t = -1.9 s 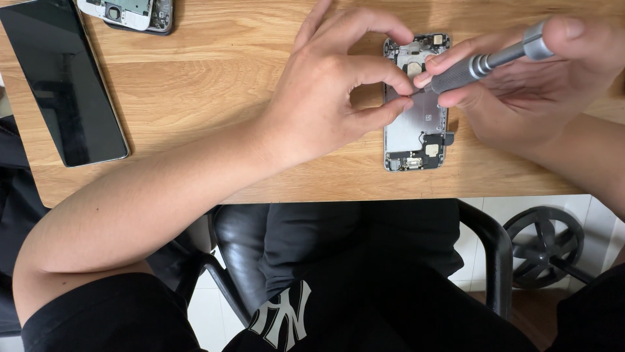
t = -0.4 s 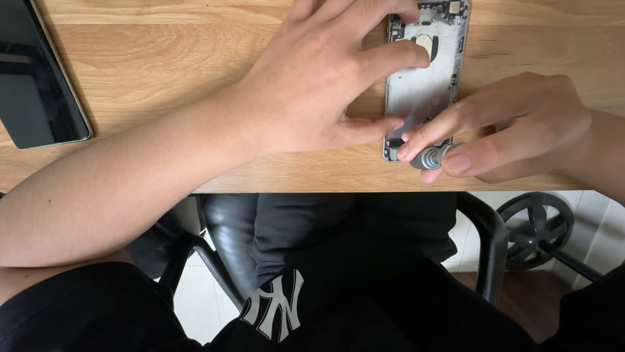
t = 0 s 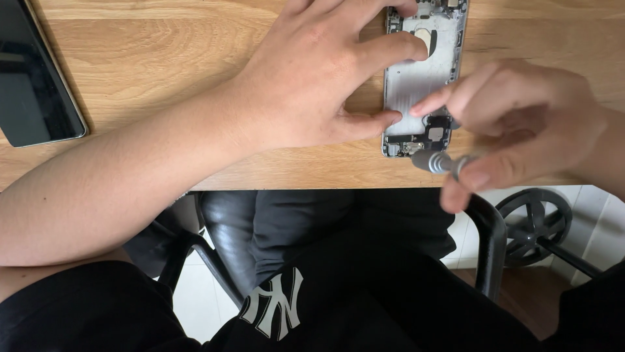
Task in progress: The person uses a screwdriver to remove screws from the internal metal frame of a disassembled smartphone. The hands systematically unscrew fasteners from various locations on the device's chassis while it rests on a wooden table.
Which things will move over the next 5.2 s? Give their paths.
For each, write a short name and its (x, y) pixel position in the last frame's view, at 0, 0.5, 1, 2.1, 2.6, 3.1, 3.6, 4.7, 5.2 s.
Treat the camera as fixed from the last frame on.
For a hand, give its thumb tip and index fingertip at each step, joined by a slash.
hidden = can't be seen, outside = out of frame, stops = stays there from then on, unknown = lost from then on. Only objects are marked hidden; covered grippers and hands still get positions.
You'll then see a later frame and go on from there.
silver precision screwdriver: (439, 162) (453, 164) (450, 174) outside outside (521, 7) (533, 5) (502, 51) (480, 98)
left hand: (394, 122)/(415, 59) (392, 122)/(415, 59) (392, 122)/(415, 56) (397, 131)/(395, 2) (402, 125)/(408, 5) (423, 82)/(419, 70) (422, 79)/(420, 68) (405, 106)/(425, 47) (393, 123)/(413, 72)
right hand: (464, 194)/(472, 154) (478, 179)/(434, 150) (477, 200)/(439, 163) (430, 27)/(429, 17) (427, 37)/(433, 23) (504, 39)/outside (465, 39)/outside (529, 26)/(476, 45) (519, 83)/(450, 105)

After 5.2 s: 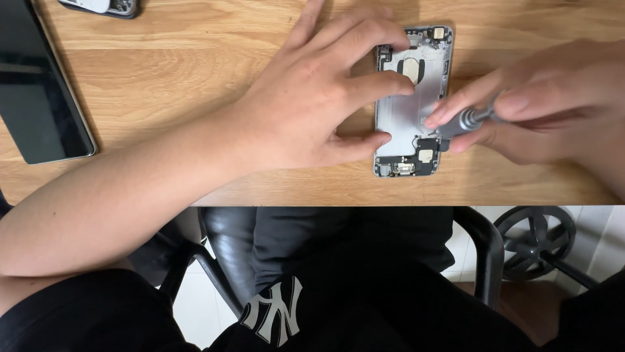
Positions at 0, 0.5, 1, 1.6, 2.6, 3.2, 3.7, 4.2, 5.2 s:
silver precision screwdriver: (469, 119) (478, 115) (473, 131) (476, 132) (447, 131) (432, 65) (482, 50) (489, 61) (494, 66)
left hand: (384, 143)/(402, 97) (382, 141)/(399, 93) (383, 143)/(397, 93) (385, 142)/(401, 90) (385, 150)/(399, 38) (388, 154)/(395, 47) (399, 128)/(399, 93) (410, 125)/(405, 112) (399, 145)/(417, 93)
right hand: (504, 107)/(442, 124) (517, 103)/(454, 113) (498, 144)/(472, 128) (517, 149)/(520, 133) (464, 130)/(441, 131) (408, 90)/(468, 29) (434, 71)/(454, 72) (438, 83)/(529, 10) (441, 94)/(456, 76)

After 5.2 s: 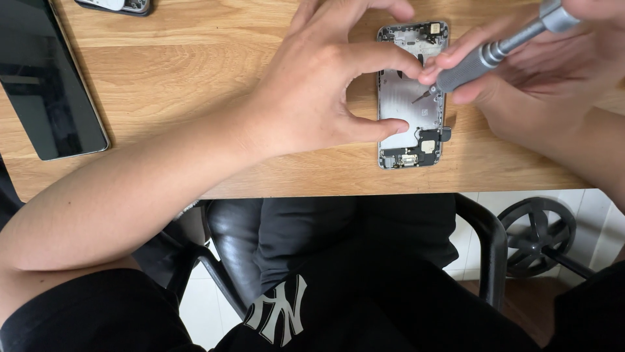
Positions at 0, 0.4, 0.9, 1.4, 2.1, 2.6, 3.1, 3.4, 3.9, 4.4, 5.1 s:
silver precision screwdriver: (490, 54) (456, 119) (449, 127) (450, 135) (457, 130) (468, 135) (431, 130) (474, 39) (427, 51) (418, 60) (463, 23)
left hand: (402, 131)/(419, 78) (385, 130)/(394, 99) (387, 130)/(390, 103) (387, 130)/(390, 102) (386, 129)/(393, 100) (387, 131)/(395, 99) (386, 131)/(399, 88) (388, 146)/(392, 13) (388, 161)/(385, 26) (389, 162)/(388, 24) (405, 108)/(405, 92)
right hand: (441, 83)/(454, 64) (490, 124)/(433, 116) (480, 133)/(429, 123) (483, 149)/(427, 127) (490, 138)/(450, 127) (493, 146)/(443, 136) (414, 123)/(362, 114) (442, 80)/(428, 70) (403, 80)/(406, 84) (399, 84)/(446, 24) (431, 54)/(429, 40)

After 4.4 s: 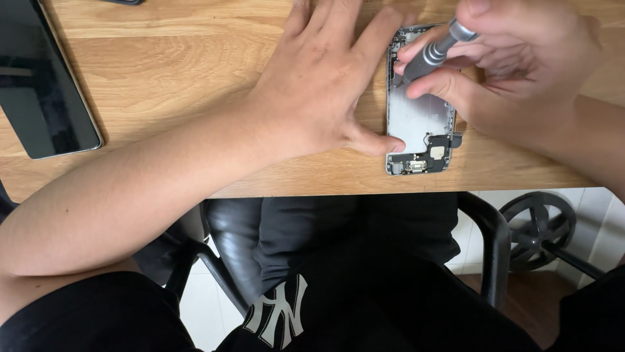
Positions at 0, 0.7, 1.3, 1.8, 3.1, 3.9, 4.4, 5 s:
silver precision screwdriver: (434, 53) (483, 13) (494, 7) (490, 14) outside outside (519, 5) (508, 3)
left hand: (398, 160)/(402, 14) (418, 103)/(420, 87) (424, 104)/(418, 94) (419, 101)/(417, 92) (402, 136)/outside (391, 153)/(403, 10) (393, 150)/(405, 8) (393, 154)/(402, 14)
right hand: (412, 78)/(467, 13) (447, 46)/(446, 31) (453, 39)/(452, 24) (446, 53)/(455, 37) outside (474, 22)/outside (504, 22)/outside (518, 19)/outside

